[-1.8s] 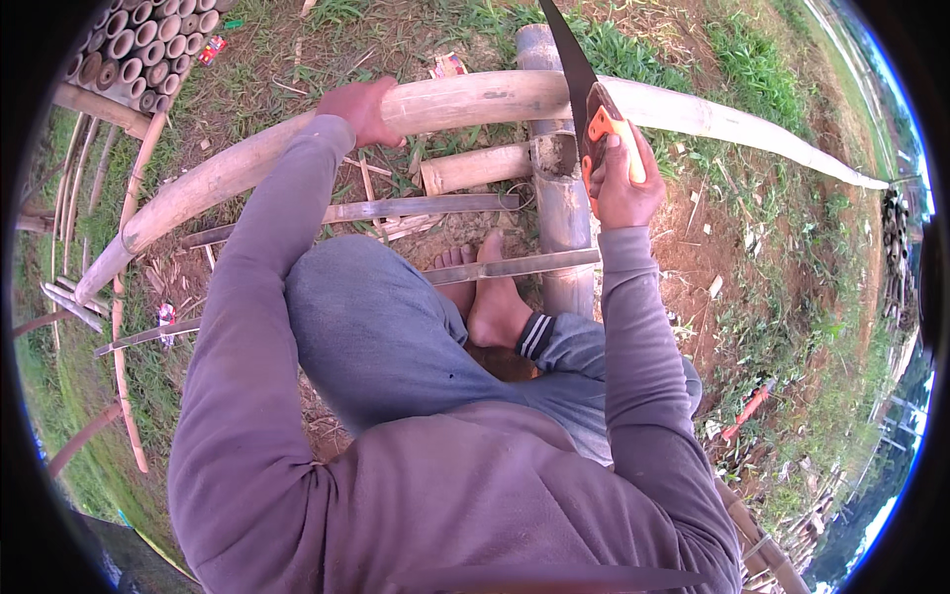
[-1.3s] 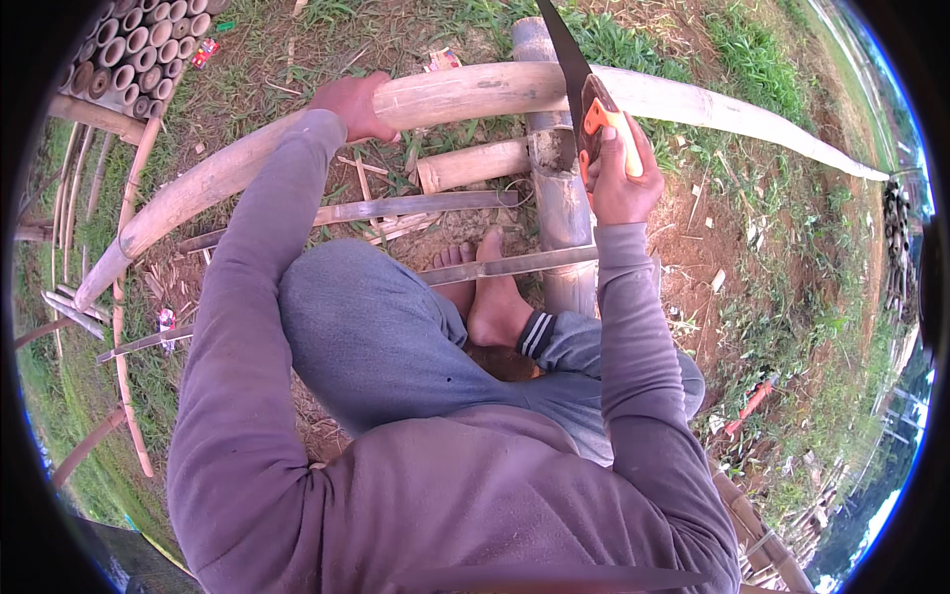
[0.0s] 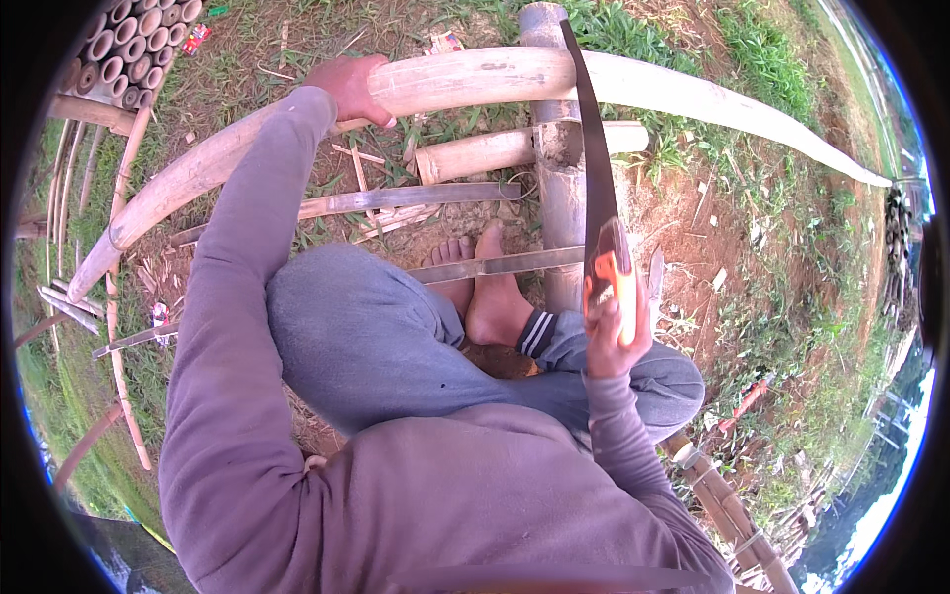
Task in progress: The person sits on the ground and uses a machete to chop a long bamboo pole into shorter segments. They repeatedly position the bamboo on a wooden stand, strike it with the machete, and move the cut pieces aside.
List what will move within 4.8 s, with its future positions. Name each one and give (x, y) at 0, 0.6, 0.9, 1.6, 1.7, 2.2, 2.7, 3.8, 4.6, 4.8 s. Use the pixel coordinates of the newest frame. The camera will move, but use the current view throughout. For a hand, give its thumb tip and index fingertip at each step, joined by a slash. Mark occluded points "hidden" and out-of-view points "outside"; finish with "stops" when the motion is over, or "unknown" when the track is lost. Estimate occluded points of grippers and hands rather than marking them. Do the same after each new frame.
hand saw with orange handle: (603, 200) (608, 243) (607, 97) (607, 204) (611, 218) (611, 223) (607, 224) (615, 195) (596, 99) (603, 168)
right hand: (613, 281)/(631, 251) (613, 329)/(632, 300) (615, 165)/(633, 143) (623, 282)/(645, 253) (623, 299)/(643, 268) (620, 311)/(640, 282) (614, 301)/(631, 275) (638, 268)/(630, 264) (615, 156)/(611, 165) (610, 245)/(611, 245)

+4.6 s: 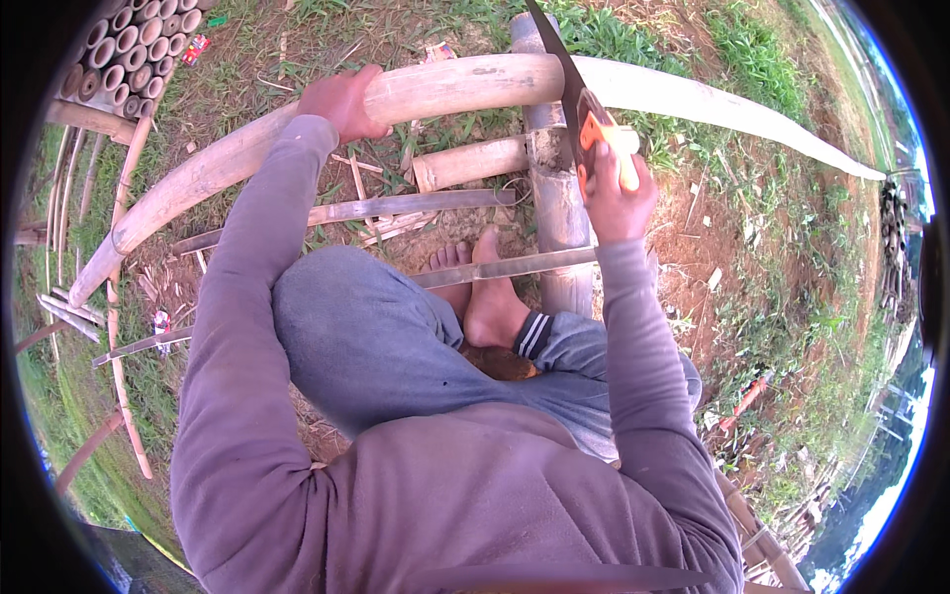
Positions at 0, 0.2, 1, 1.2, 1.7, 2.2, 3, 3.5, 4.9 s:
hand saw with orange handle: (580, 104) (590, 170) (561, 118) (554, 113) (555, 109) (554, 96) (571, 215) (575, 234) (558, 161)
long bamboo pole: (520, 79) (522, 80) (500, 79) (497, 75) (496, 77) (505, 74) (493, 74) (495, 73) (529, 69)
left hand: (379, 130)/(376, 71) (376, 133)/(373, 71) (355, 134)/(349, 73) stops
right hand: (601, 159)/(598, 168) (600, 245)/(601, 245) (581, 179)/(582, 186) (576, 170)/(580, 178) (570, 171)/(572, 177) (562, 149)/(566, 157) (576, 273)/(578, 267) (582, 300)/(583, 298) (555, 203)/(563, 202)

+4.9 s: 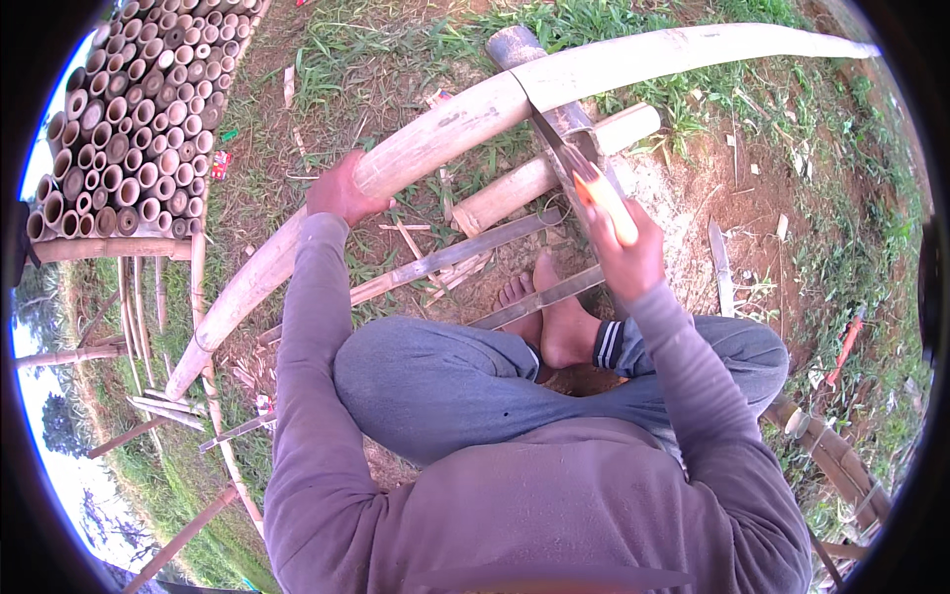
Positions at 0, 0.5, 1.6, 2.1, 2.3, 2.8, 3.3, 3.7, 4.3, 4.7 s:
hand saw with orange handle: (582, 171) (581, 178) (611, 251) (619, 253) (582, 138) (582, 145) (771, 245) (774, 246) (776, 265) (776, 265)
long bamboo pole: (505, 101) (504, 101) (525, 104) (539, 96) (554, 96) (558, 94) (706, 105) stops
cut bamboo segment: hidden hidden hidden hidden hidden hidden (429, 209) (286, 521) (286, 526) (296, 417)
left hand: (387, 204)/(362, 151) (380, 204)/(356, 156) (382, 211)/(356, 161) (384, 206)/(357, 157) (389, 197)/(363, 149) (385, 201)/(360, 152) (352, 240)/(328, 191) (372, 294)/(331, 247) (294, 362)/(268, 357) (273, 351)/(287, 306)
right hand: (592, 215)/(602, 210) (583, 216)/(592, 208) (599, 275)/(612, 264) (619, 315)/(624, 295) (560, 160)/(575, 166) (561, 166)/(576, 171) (758, 322)/(775, 305) (768, 267)/(783, 264) (636, 202)/(604, 175) (738, 138)/(696, 108)

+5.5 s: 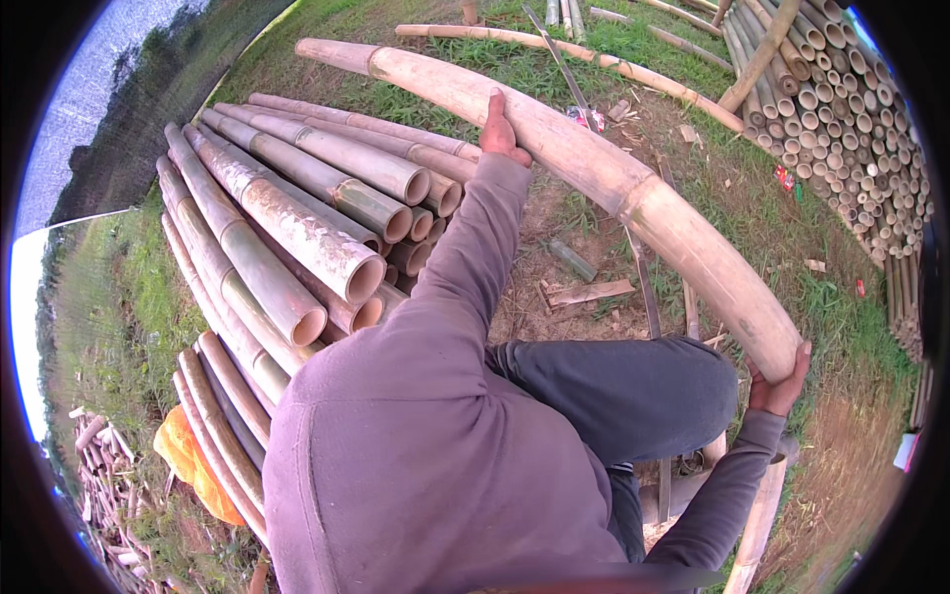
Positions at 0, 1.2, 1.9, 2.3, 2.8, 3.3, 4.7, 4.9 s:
long bamboo pole: (760, 520) (760, 520) (760, 520) outside outside (796, 491) (772, 329) (798, 305)
cut bamboo segment: (579, 156) (481, 111) (452, 105) stops
thin bamboo measuring strip: (638, 252) (638, 252) (638, 252) (655, 392) (646, 413) (655, 384) (628, 288) (646, 273)
left hand: (493, 88)/(511, 96) (598, 187)/(595, 159) (710, 333)/(734, 321) (753, 465)/(784, 479) (756, 482)/(789, 487) (729, 174)/(775, 175) (729, 211)/(715, 194) (714, 214)/(708, 178)
right hand: (807, 345)/(787, 329) (660, 541)/(664, 544) (638, 513)/(654, 516) (663, 518)/(664, 524) (652, 520)/(650, 524) outside (654, 472)/(662, 477) (663, 484)/(669, 491)

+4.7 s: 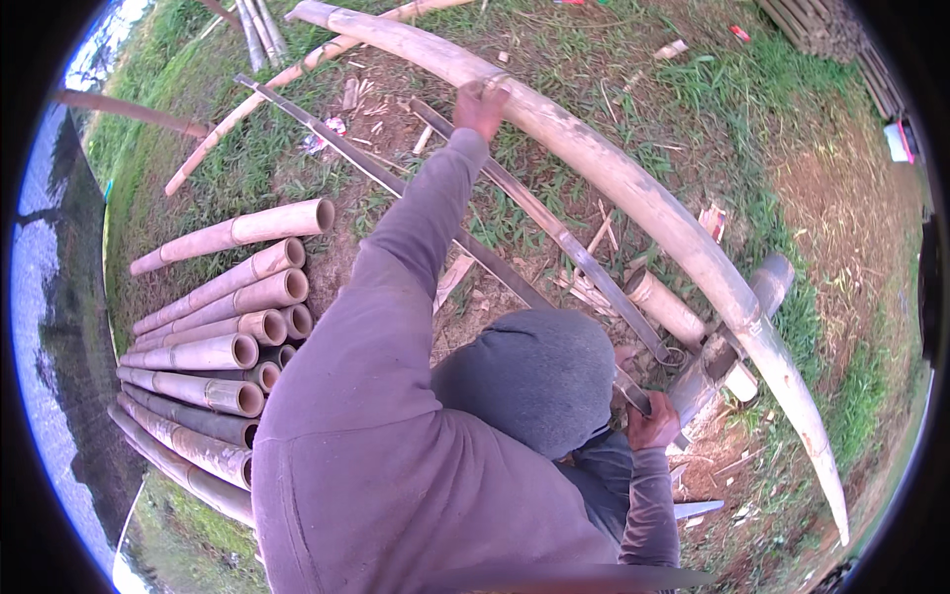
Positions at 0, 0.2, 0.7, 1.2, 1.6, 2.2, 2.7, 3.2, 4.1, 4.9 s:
hand saw with orange handle: (695, 509) (695, 509) (695, 509) (695, 509) (695, 509) (695, 509) (695, 509) (695, 509) (674, 526) (773, 526)
long bamboo pole: (638, 193) (750, 304) stops
thin bamboo measuring strip: (475, 249) (480, 220) (502, 157) (538, 154) (533, 153) (538, 146) (560, 163) (645, 212) (645, 198) (639, 200)
left hand: (506, 89)/(483, 85) (469, 127)/(428, 102) (469, 94)/(483, 112) (464, 81)/(503, 83) (453, 83)/(492, 81) (453, 77)/(492, 74) (453, 78)/(474, 85) (643, 212)/(661, 195) (630, 183)/(645, 170) (633, 196)/(645, 181)
right hand: (632, 399)/(645, 397) (649, 404)/(661, 406) (687, 414)/(696, 417) (702, 392)/(718, 380) (705, 374)/(720, 362) (715, 357)/(728, 346) (712, 351)/(730, 338) (729, 307)/(744, 297) (630, 446)/(639, 443) (720, 525)/(729, 527)

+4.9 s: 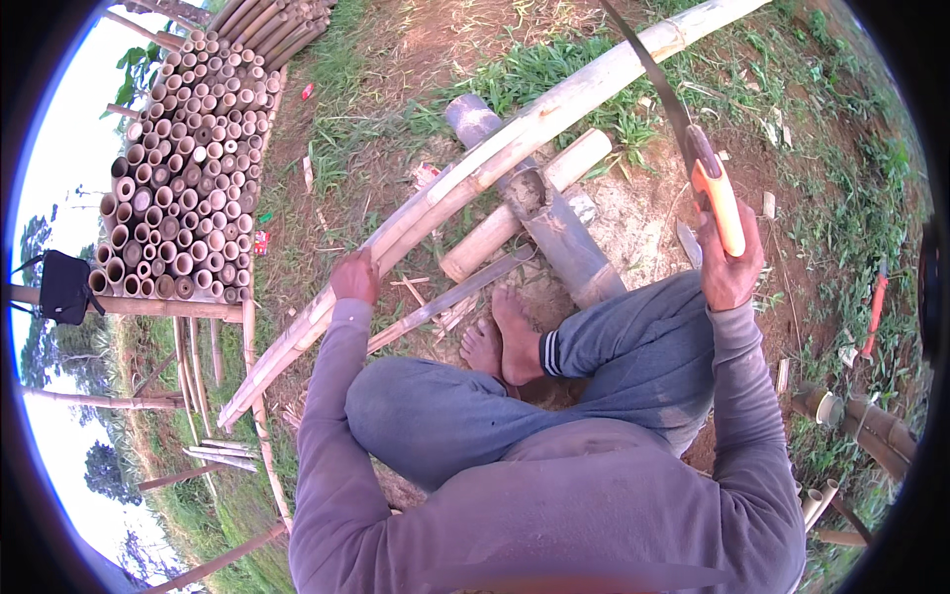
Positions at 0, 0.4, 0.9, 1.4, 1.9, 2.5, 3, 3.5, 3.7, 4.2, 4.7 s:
hand saw with orange handle: (689, 134) (578, 167) (563, 162) (557, 175) (527, 163) (513, 152) (534, 177) (485, 157) (448, 185) (442, 220) (428, 195)
long bamboo pole: (497, 141) (497, 141) (497, 141) (497, 141) (497, 141) (492, 168) (489, 170) (479, 178) (463, 191) (469, 186) (468, 183)
thin bamboo measuring strip: (374, 264) (373, 265) (373, 262) (376, 265) (400, 326) (389, 342) stops
left hand: (377, 265)/(367, 252) (377, 266)/(368, 250) (376, 267)/(367, 250) (379, 266)/(370, 250) (407, 344)/(394, 321) (460, 223)/(437, 180) (456, 221)/(435, 184) (443, 233)/(424, 192) (427, 250)/(405, 208) (436, 240)/(418, 203) (434, 238)/(416, 203)
right hand: (705, 213)/(717, 195) (618, 223)/(624, 209) (623, 219)/(622, 214) (630, 226)/(630, 219) (599, 199)/(606, 182) (619, 191)/(621, 168) (643, 225)/(644, 201) (589, 180)/(590, 160) (560, 205)/(567, 179) (566, 243)/(577, 208) (530, 190)/(538, 170)

